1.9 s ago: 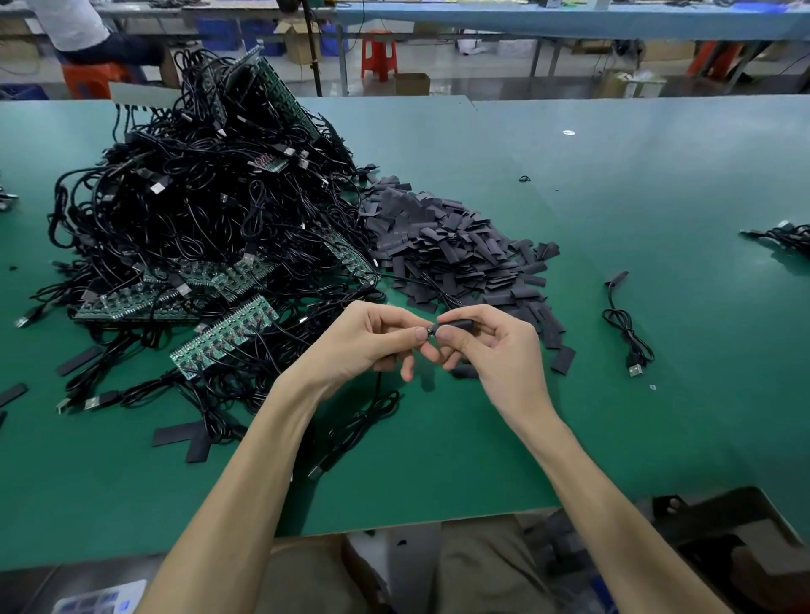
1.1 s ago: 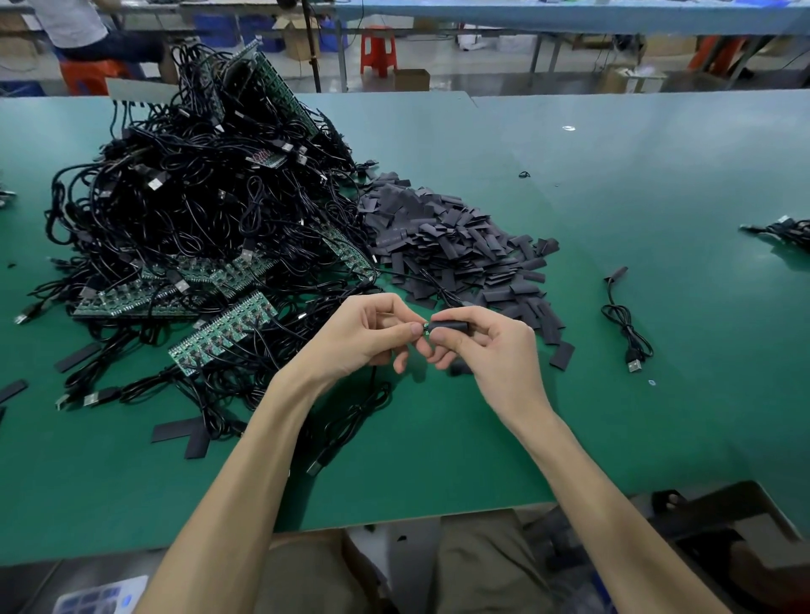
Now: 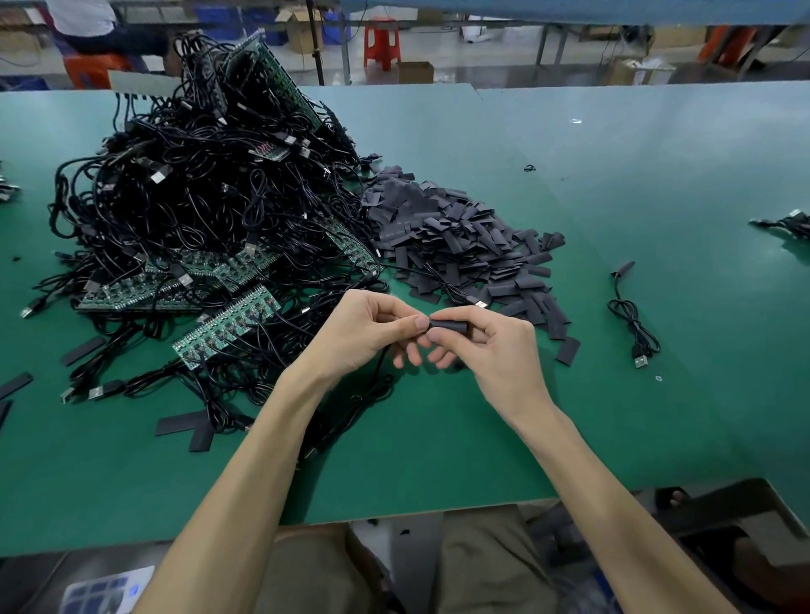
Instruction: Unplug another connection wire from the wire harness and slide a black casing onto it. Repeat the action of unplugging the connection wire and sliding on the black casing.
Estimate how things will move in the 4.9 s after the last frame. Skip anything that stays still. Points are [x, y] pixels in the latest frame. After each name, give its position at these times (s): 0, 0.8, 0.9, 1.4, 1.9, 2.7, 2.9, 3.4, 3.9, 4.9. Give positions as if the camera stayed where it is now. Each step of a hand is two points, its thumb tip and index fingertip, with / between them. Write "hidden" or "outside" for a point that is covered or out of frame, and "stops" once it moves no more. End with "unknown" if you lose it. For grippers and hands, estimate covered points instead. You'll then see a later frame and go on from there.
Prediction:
black USB cable with small circuit board: [357, 405] [357, 403] [358, 401] [431, 397] [460, 352] [622, 329] stops
flat black sleeve casing: [449, 327] [449, 324] [451, 320] [491, 289] [516, 266] [545, 262] [553, 261] [572, 258] stops
green circuit board strip with attached cables: [227, 327] [227, 327] [227, 327] [227, 327] [227, 327] [227, 327] [227, 327] [224, 336] [350, 296] [383, 309]
left hand: [425, 322]/[427, 332] [426, 323]/[426, 333] [427, 320]/[425, 328] [438, 360]/[442, 339] [462, 334]/[464, 326] [615, 316]/[596, 314] [560, 268]/[568, 266] [275, 301]/[255, 283] [406, 301]/[413, 287] [423, 311]/[424, 307]
right hand: [431, 330]/[431, 316] [431, 328]/[433, 314] [444, 313]/[442, 310] [500, 284]/[486, 292] [512, 275]/[481, 275] [443, 325]/[433, 319] [443, 341]/[433, 331] [436, 330]/[427, 325] [423, 338]/[420, 320] [431, 331]/[438, 331]

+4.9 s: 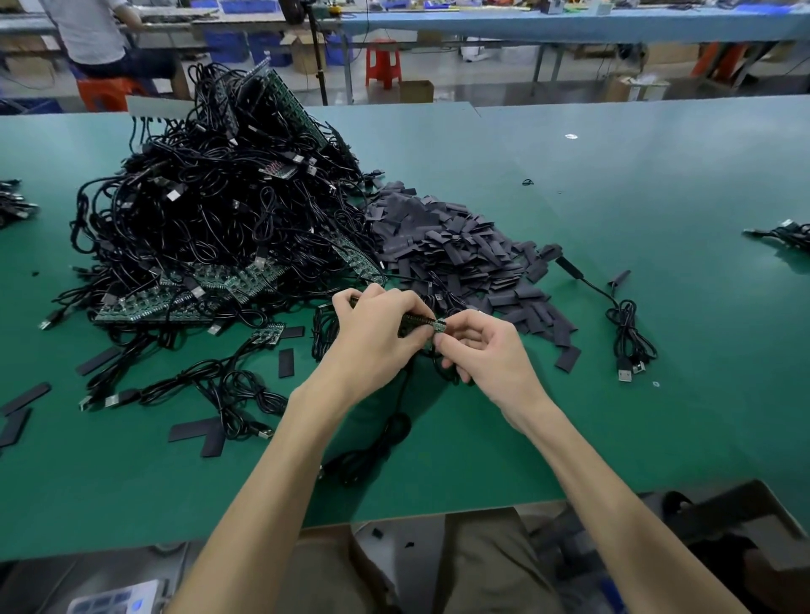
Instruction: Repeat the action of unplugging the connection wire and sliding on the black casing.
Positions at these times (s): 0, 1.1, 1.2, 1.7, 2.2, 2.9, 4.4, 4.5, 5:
green circuit board strip with attached cables: [390, 317] [307, 302] [304, 308] [285, 323] stops
black USB cable with small circuit board: [438, 360] [466, 315] [464, 315] [467, 331] [413, 331] [415, 333] [418, 344] stops
left hand: [427, 319]/[427, 315] [349, 313]/[341, 293] [352, 312]/[346, 284] [463, 301]/[469, 302] [413, 303]/[408, 312] [415, 305]/[416, 312] [423, 316]/[430, 319] stops
right hand: [434, 338]/[441, 338] [498, 295]/[490, 292] [498, 292]/[489, 289] [479, 307]/[470, 297] [456, 340]/[475, 331] [445, 342]/[460, 341] [459, 323]/[456, 320] [458, 323]/[456, 322] [446, 333]/[449, 322]

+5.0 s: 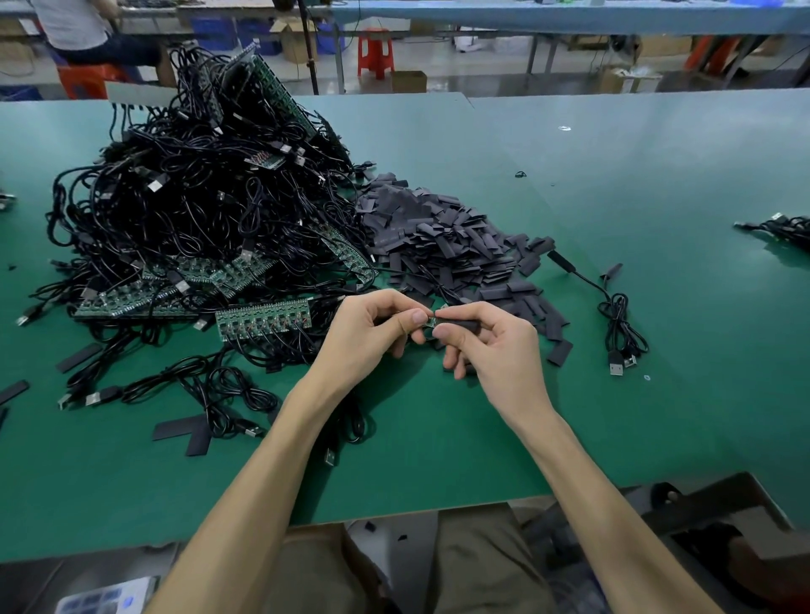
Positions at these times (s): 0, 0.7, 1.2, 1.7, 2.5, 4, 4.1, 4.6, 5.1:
left hand: [420, 313]/[424, 316] [425, 322]/[430, 319] [417, 311]/[425, 316] [425, 322]/[426, 318] [421, 318]/[421, 316] [425, 328]/[425, 317] [426, 326]/[425, 317] [427, 329]/[426, 315] [424, 322]/[421, 312]

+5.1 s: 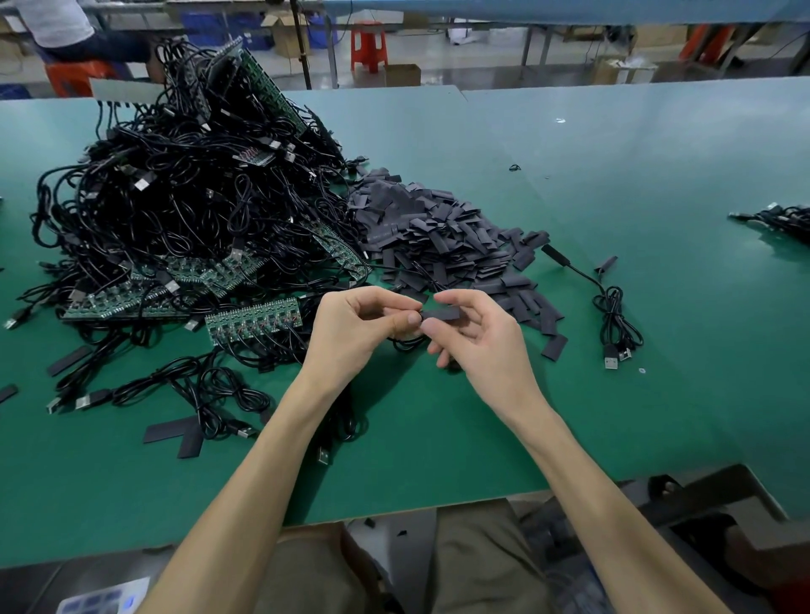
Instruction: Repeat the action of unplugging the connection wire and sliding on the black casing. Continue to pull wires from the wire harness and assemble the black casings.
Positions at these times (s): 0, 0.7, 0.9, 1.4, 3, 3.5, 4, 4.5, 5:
green circuit board strip with attached cables: [253, 322] [253, 322] [253, 322] [253, 322] [253, 322] [257, 322] [313, 298] [382, 310] [387, 317]
black USB cable with small circuit board: [405, 343] [381, 329] [380, 322] [432, 317] [592, 325] stops
flat black sleeve casing: [442, 314] [369, 241] [364, 218] [390, 166] hidden [544, 265] stops
left hand: [417, 319]/[414, 309] [362, 266]/[370, 264] [359, 243]/[367, 244] [385, 195]/[403, 194] [564, 306]/[567, 283] [339, 289]/[340, 263] [356, 302]/[361, 296] [422, 310]/[419, 305] [425, 312]/[420, 312]
right hand: [430, 321]/[436, 309] [465, 295]/[464, 295] [409, 341]/[416, 297] [419, 330]/[418, 331] [435, 372]/[425, 348] [420, 338]/[427, 311] [418, 335]/[416, 320] [425, 331]/[421, 328] [432, 331]/[438, 335]

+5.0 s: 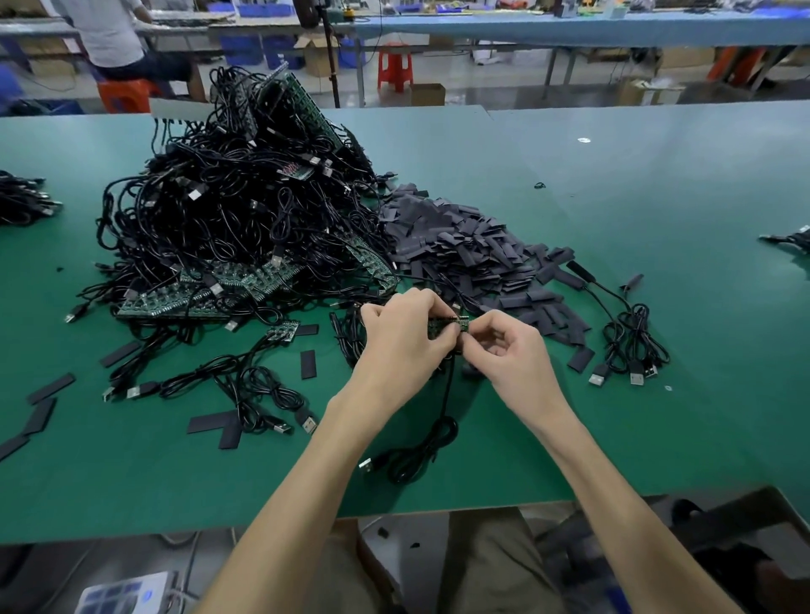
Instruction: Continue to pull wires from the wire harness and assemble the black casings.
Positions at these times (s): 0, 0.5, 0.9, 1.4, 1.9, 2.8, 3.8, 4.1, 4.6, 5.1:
green circuit board strip with attached cables: [418, 323] [420, 324] [400, 316] [359, 303] [375, 326] [358, 334] [314, 345] stops
black USB cable with small circuit board: hidden hidden [449, 334] [435, 309] [440, 312] [446, 315] [472, 332] [489, 259] [450, 330] [400, 392]
left hand: [454, 320]/[449, 320] [457, 318]/[456, 318] [444, 307]/[428, 307] [400, 299]/[397, 301] [449, 331]/[419, 336] [403, 311]/[396, 316] [475, 326]/[471, 317] [470, 264]/[482, 261] [458, 322]/[452, 363] [485, 298]/[482, 334]
right hand: [459, 338]/[465, 342] [463, 338]/[471, 346] [484, 312]/[486, 323] [516, 301]/[508, 309] [518, 297]/[512, 305] [542, 299]/[533, 302] [537, 294]/[527, 293] [527, 291]/[522, 292] [531, 292]/[528, 299] [495, 306]/[494, 311]

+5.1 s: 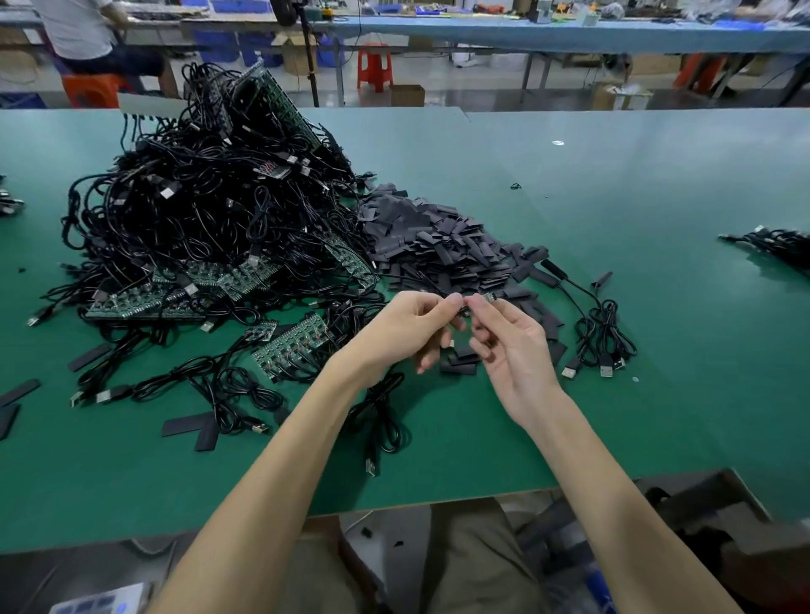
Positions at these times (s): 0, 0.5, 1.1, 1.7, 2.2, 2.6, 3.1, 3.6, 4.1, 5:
black USB cable with small circuit board: [378, 390] [371, 400] [368, 421] stops
flat black sleeve casing: hidden hidden [464, 334] [466, 317] [473, 317] [473, 323] [471, 322] [464, 324] stops
left hand: [461, 296]/[459, 331] [425, 295]/[426, 326] [433, 309]/[431, 331] [431, 314]/[424, 332] [430, 317]/[424, 335] [428, 316]/[425, 336] [412, 312]/[405, 330] [412, 312]/[399, 330] [422, 310]/[421, 335] [425, 316]/[420, 322]
right hand: [471, 304]/[470, 309] [450, 326]/[466, 319] [466, 314]/[462, 323] [472, 316]/[470, 306] [467, 316]/[465, 308] [459, 320]/[458, 314] [457, 319]/[454, 314] [450, 323]/[446, 319] stops

